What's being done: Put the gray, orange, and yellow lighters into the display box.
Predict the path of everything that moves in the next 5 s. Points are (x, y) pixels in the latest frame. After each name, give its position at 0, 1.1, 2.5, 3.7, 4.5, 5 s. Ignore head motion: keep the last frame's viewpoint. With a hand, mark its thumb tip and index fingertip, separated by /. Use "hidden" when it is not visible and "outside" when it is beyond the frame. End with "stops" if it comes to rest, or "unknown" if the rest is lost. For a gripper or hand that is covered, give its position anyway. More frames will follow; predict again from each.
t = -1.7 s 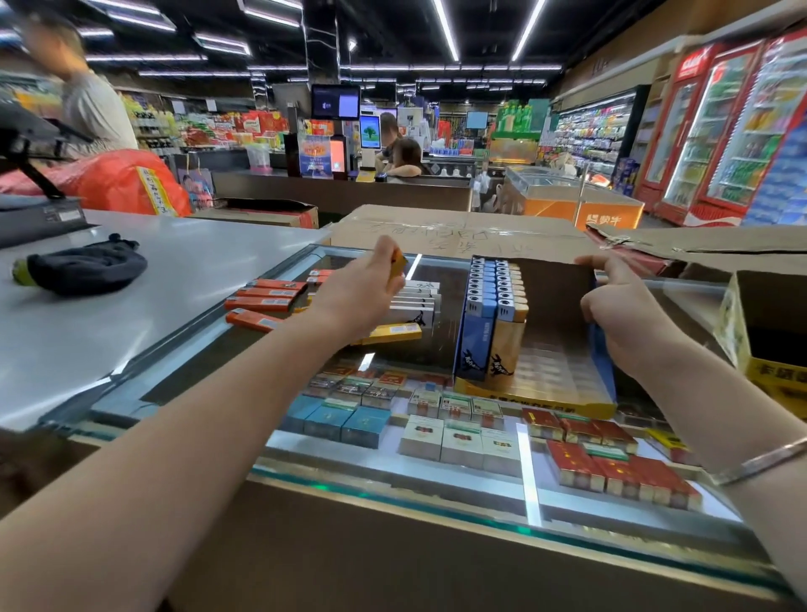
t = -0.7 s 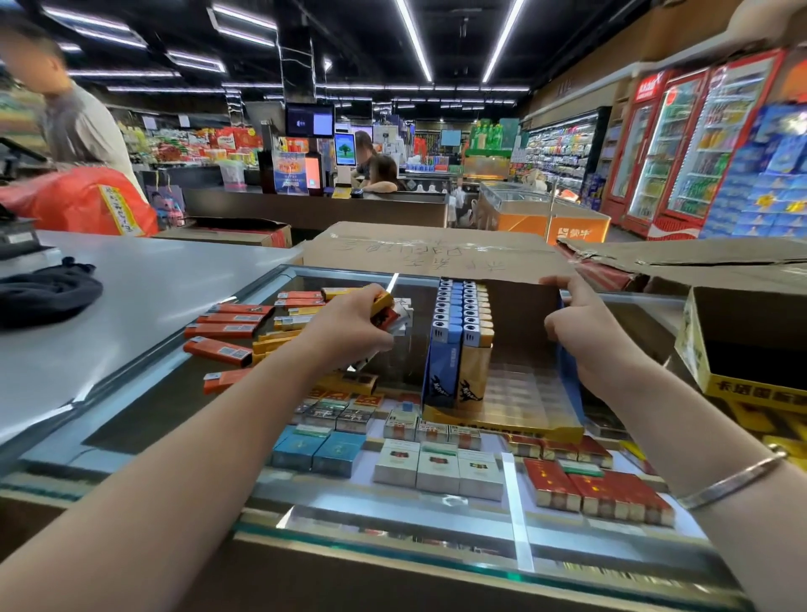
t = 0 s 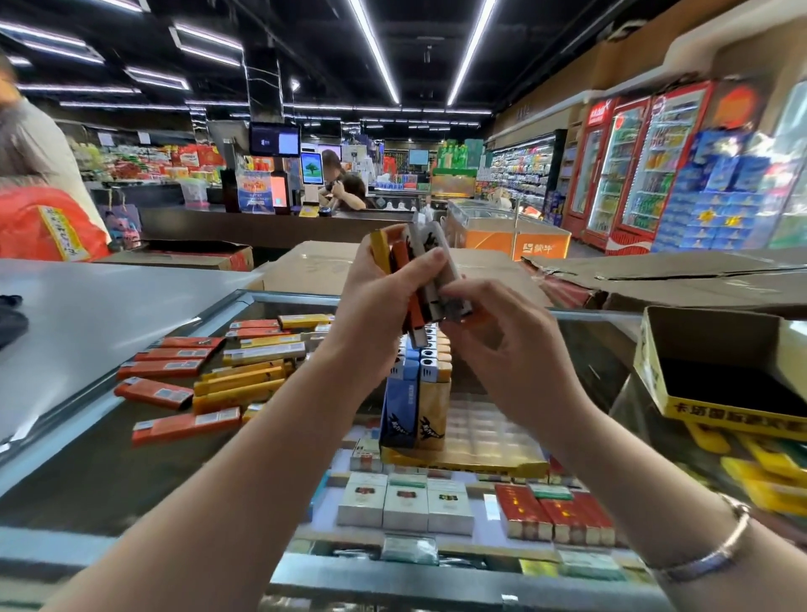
yellow lighter: (380, 250) (341, 265) (335, 274) (329, 268) (329, 274) (369, 269)
orange lighter: (402, 259) (378, 309) (377, 319) (378, 303) (397, 284) (436, 295)
gray lighter: (446, 288) (495, 339) hidden hidden hidden hidden
gray lighter: (425, 246) (394, 275) (393, 281) (480, 329) (459, 340) (459, 341)
left hand: (440, 251)/(424, 237) (386, 261)/(384, 247) (385, 270)/(384, 263) (365, 243)/(374, 262) (376, 244)/(372, 259) (421, 263)/(415, 272)
right hand: (439, 322)/(436, 292) (504, 314)/(489, 293) (477, 325)/(452, 296) (483, 310)/(486, 291) (473, 327)/(453, 296) (461, 308)/(454, 268)

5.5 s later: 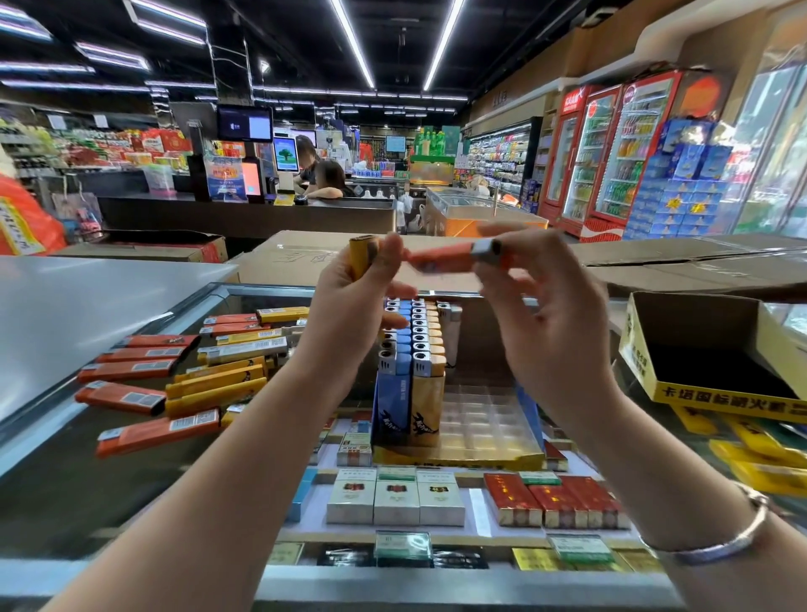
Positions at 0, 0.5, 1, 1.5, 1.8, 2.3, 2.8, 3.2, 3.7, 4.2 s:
yellow lighter: (361, 256) (373, 295) (391, 296) (399, 300) (398, 295) (421, 276) (507, 263) (497, 323) (493, 332) (494, 338)
orange lighter: (451, 256) (492, 316) (475, 326) (470, 332) (470, 331) (471, 334) stops
left hand: (396, 235)/(414, 257) (361, 232)/(383, 258) (384, 245)/(384, 250) (389, 248)/(394, 254) (383, 250)/(390, 250) (415, 260)/(407, 243) (452, 293)/(436, 240) (456, 337)/(473, 322) stops
right hand: (476, 262)/(481, 248) (490, 296)/(487, 281) (484, 307)/(472, 290) (479, 315)/(465, 302) (493, 316)/(467, 298) (451, 310)/(449, 260) (530, 248)/(539, 225) (501, 302)/(492, 287) (499, 303)/(491, 291) (502, 306)/(490, 300)

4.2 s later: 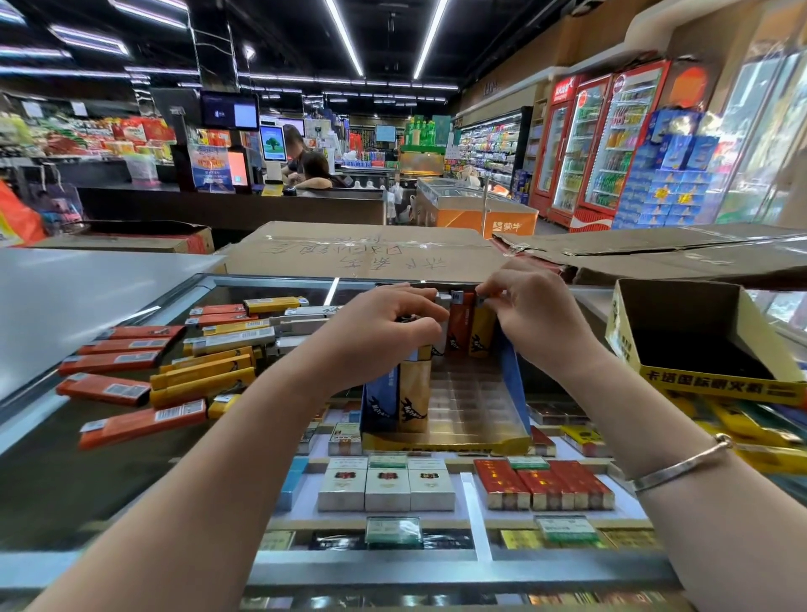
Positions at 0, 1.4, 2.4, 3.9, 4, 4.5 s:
orange lighter: (143, 423) hidden (134, 455) (400, 228) (412, 239) (470, 289)
yellow lighter: hidden hidden (174, 392) (355, 225) (365, 233) (339, 236)
left hand: (442, 324)/(462, 315) (228, 386)/(232, 357) (144, 438)/(188, 411) (429, 241)/(408, 232) (433, 246)/(418, 239) (384, 223)/(380, 259)
right hand: (490, 293)/(478, 288) (459, 317)/(461, 288) (456, 317)/(461, 290) (421, 298)/(422, 256) (428, 292)/(429, 254) (497, 274)/(491, 269)

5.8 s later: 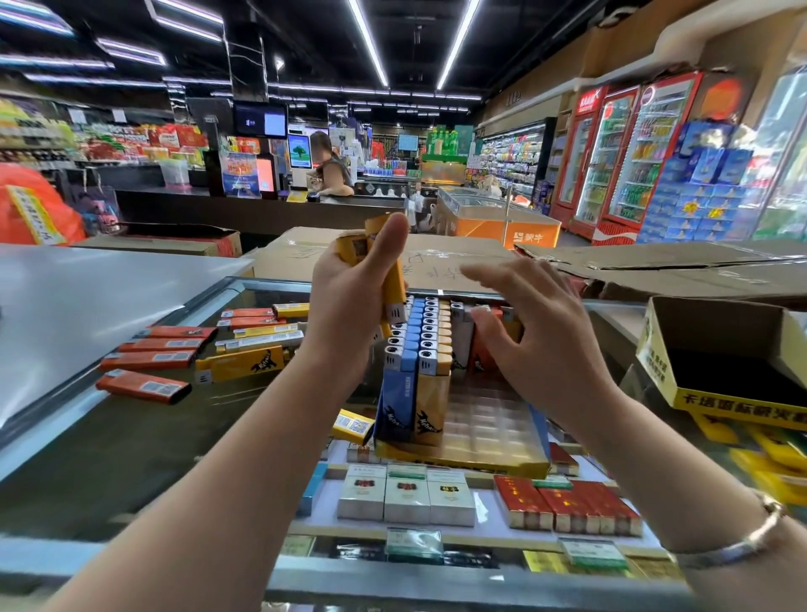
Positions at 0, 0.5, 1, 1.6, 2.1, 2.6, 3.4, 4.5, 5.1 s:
yellow lighter: (391, 271) (429, 282) (519, 234) (506, 340) (614, 411) (740, 494) (572, 368) (535, 319) (512, 344)
yellow lighter: (352, 250) (385, 253) (394, 303) (408, 294) (417, 296) (430, 308) stops
left hand: (404, 220)/(391, 255) (418, 231)/(426, 228) (383, 237)/(406, 243) (386, 244)/(400, 245) (393, 244)/(405, 245) (414, 252)/(425, 252) (408, 249)/(419, 249) stops
right hand: (471, 307)/(461, 267) (417, 332)/(421, 325) (541, 254)/(550, 241) (511, 309)/(505, 306) (535, 293)/(534, 294) (663, 453)/(693, 427) (589, 375)/(549, 342) (512, 288)/(532, 267) (499, 321)/(500, 309)

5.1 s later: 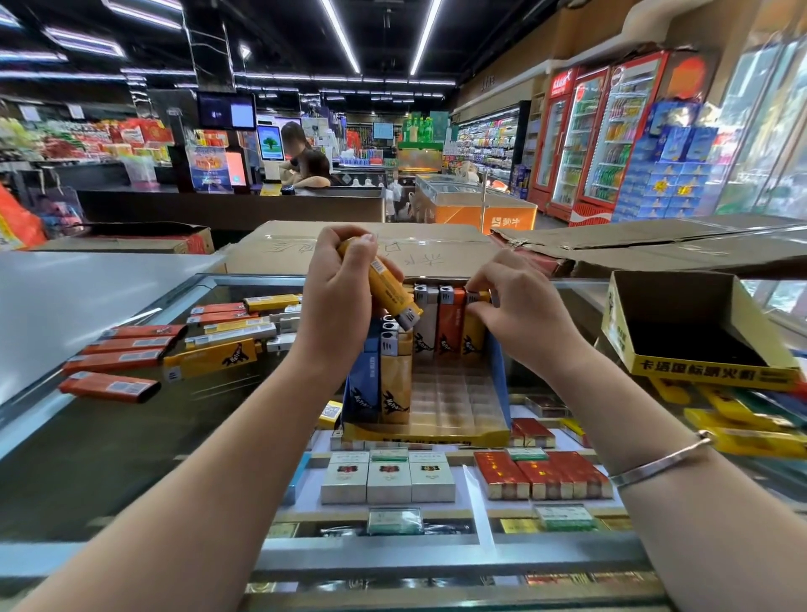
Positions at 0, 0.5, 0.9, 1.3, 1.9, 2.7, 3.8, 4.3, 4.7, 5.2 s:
yellow lighter: (390, 289) (404, 252) (461, 255) (479, 319) (476, 326) (474, 316) stops
yellow lighter: (330, 414) (330, 414) (330, 414) (330, 414) (330, 414) (292, 399) (331, 338) (316, 299) (300, 255) (378, 288)
gray lighter: hidden hidden hidden hidden hidden hidden hidden (329, 342) (315, 255) (397, 247)
gray lighter: hidden hidden hidden hidden hidden hidden hidden hidden (306, 233) (341, 209)
left hand: (367, 235)/(377, 234) (394, 233)/(372, 229) (411, 241)/(415, 241) (424, 319)/(439, 295) (423, 306)/(440, 293) (299, 413)/(312, 390) (346, 348)/(324, 325) (311, 356)/(315, 345) (328, 265)/(327, 254) (384, 222)/(397, 212)
right hand: (466, 301)/(467, 289) (430, 297)/(435, 219) (483, 235)/(483, 226) (472, 288)/(473, 266) (458, 315)/(458, 296) (437, 315)/(444, 273) (439, 315)/(445, 274) (437, 317)/(443, 275) (437, 310)/(447, 271) (419, 305)/(388, 275)

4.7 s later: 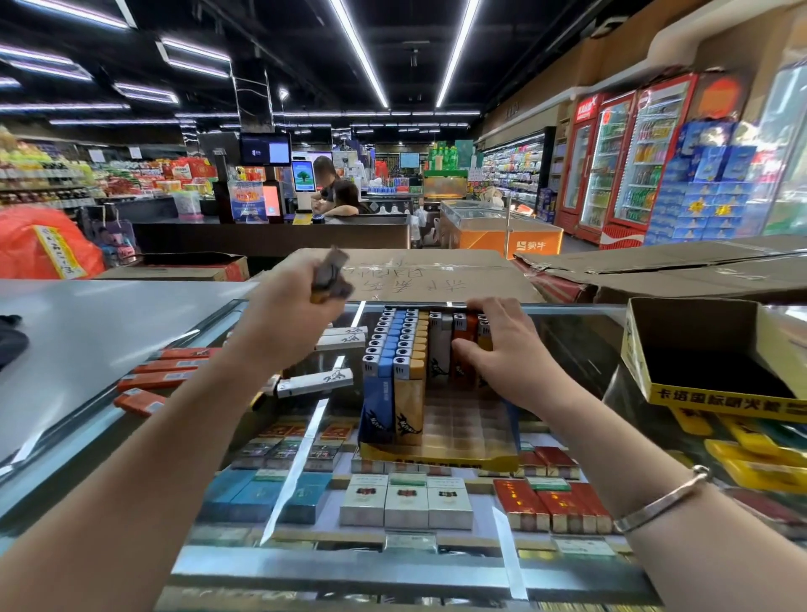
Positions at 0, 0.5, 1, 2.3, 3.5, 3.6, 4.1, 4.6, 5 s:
yellow lighter: (323, 288) (390, 321) (371, 310) (354, 322) (362, 324) (358, 319) (384, 273) (385, 276) (387, 264)
gray lighter: (338, 285) (411, 279) (498, 250) (444, 349) (436, 347) (436, 347) hidden hidden hidden
gray lighter: (330, 266) (360, 246) (334, 240) (357, 277) (478, 264) (479, 271) (449, 351) (439, 361) (440, 354)
left hand: (349, 295)/(349, 285) (398, 258)/(411, 248) (370, 252)/(371, 241) (345, 249)/(356, 273) (336, 239)/(354, 266) (325, 243)/(347, 267) (373, 285)/(356, 276) (378, 287)/(359, 277) (384, 282)/(376, 262)
right hand: (451, 337)/(461, 299) (431, 333)/(402, 305) (513, 252)/(515, 238) (440, 329)/(433, 317) (512, 260)/(508, 238) (514, 265)/(513, 242) (456, 325)/(445, 299) (437, 341)/(424, 329) (446, 336)/(427, 309)

